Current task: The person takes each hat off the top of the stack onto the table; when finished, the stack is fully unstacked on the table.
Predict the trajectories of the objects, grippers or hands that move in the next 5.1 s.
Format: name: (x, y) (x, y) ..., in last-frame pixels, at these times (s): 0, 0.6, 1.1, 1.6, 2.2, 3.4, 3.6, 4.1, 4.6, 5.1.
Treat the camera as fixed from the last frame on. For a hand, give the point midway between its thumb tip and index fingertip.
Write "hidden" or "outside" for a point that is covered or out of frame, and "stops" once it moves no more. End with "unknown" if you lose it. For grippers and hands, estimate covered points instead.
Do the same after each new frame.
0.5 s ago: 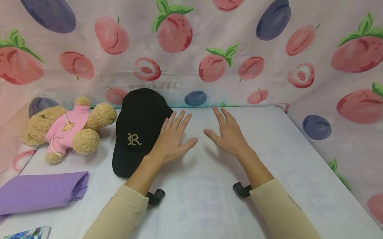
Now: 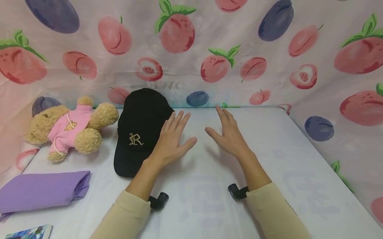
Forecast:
left hand: (194, 126) (191, 124) (185, 120) (175, 113) (147, 105) (130, 118) (130, 119) (132, 121) stops
right hand: (212, 117) (208, 115) (201, 116) (196, 116) (185, 117) (169, 127) (168, 129) (166, 133) stops

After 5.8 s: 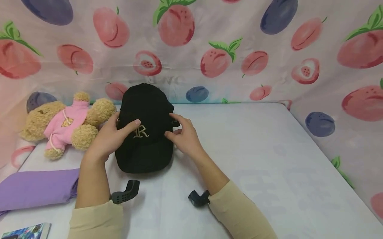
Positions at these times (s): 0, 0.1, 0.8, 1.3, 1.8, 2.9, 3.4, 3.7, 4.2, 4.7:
black cap with gold R: (145, 128) (145, 128) (152, 126) (158, 124) (170, 122) (194, 125) (197, 128) (201, 132) (207, 130) (211, 132)
left hand: (134, 114) (135, 113) (140, 111) (145, 107) (152, 105) (175, 112) (179, 116) (184, 119) (192, 117) (197, 119)
right hand: (169, 123) (169, 122) (176, 118) (183, 113) (193, 109) (214, 109) (216, 115) (220, 118) (226, 120) (229, 121)

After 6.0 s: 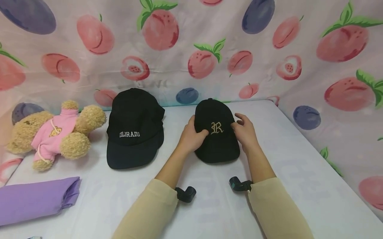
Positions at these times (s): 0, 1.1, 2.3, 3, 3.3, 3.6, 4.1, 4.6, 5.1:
black cap with gold R: (216, 130) (220, 128) (227, 126) (229, 124) (233, 123) (235, 122) (239, 120) (243, 119) (247, 117)
left hand: (200, 122) (207, 121) (207, 124) (203, 130) (200, 132) (199, 134) stops
right hand: (235, 118) (229, 114) (228, 116) (232, 115) (235, 114) (237, 113) (242, 112) (246, 110) (250, 108)

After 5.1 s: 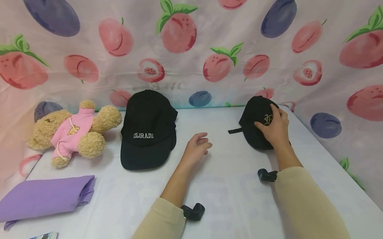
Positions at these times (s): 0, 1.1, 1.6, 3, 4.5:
black cap with gold R: (262, 122) (269, 119) (272, 118) (276, 116) (279, 115)
left hand: (210, 138) (207, 137) (203, 136) (195, 127) (163, 115)
right hand: (265, 113) (272, 111) (275, 110) (280, 108) (284, 105)

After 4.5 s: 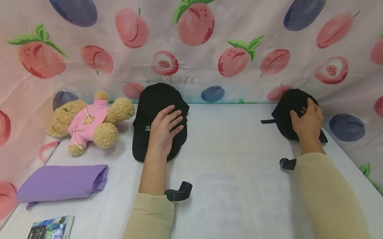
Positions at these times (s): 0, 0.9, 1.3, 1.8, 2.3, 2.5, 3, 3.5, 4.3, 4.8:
left hand: (175, 109) (150, 106) (143, 108) (141, 111) (140, 111) (140, 112) (143, 112) (144, 113) (144, 116) (144, 117)
right hand: (302, 104) (298, 97) (286, 96) (273, 94) (258, 92) (251, 93) (236, 92) (220, 95) (200, 100) (187, 109)

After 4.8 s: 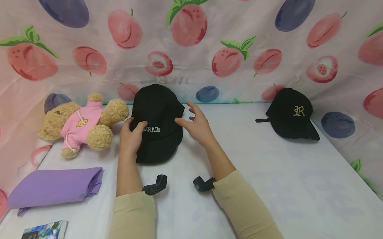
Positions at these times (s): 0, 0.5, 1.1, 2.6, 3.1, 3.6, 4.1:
black COLORADO cap: (156, 123) (156, 123) (156, 123) (157, 123) (158, 123) (160, 121) (164, 119)
left hand: (139, 118) (138, 118) (139, 120) (139, 120) (140, 118) (142, 114) (144, 111)
right hand: (182, 110) (175, 117) (174, 120) (174, 120) (175, 118) (178, 114) (181, 112)

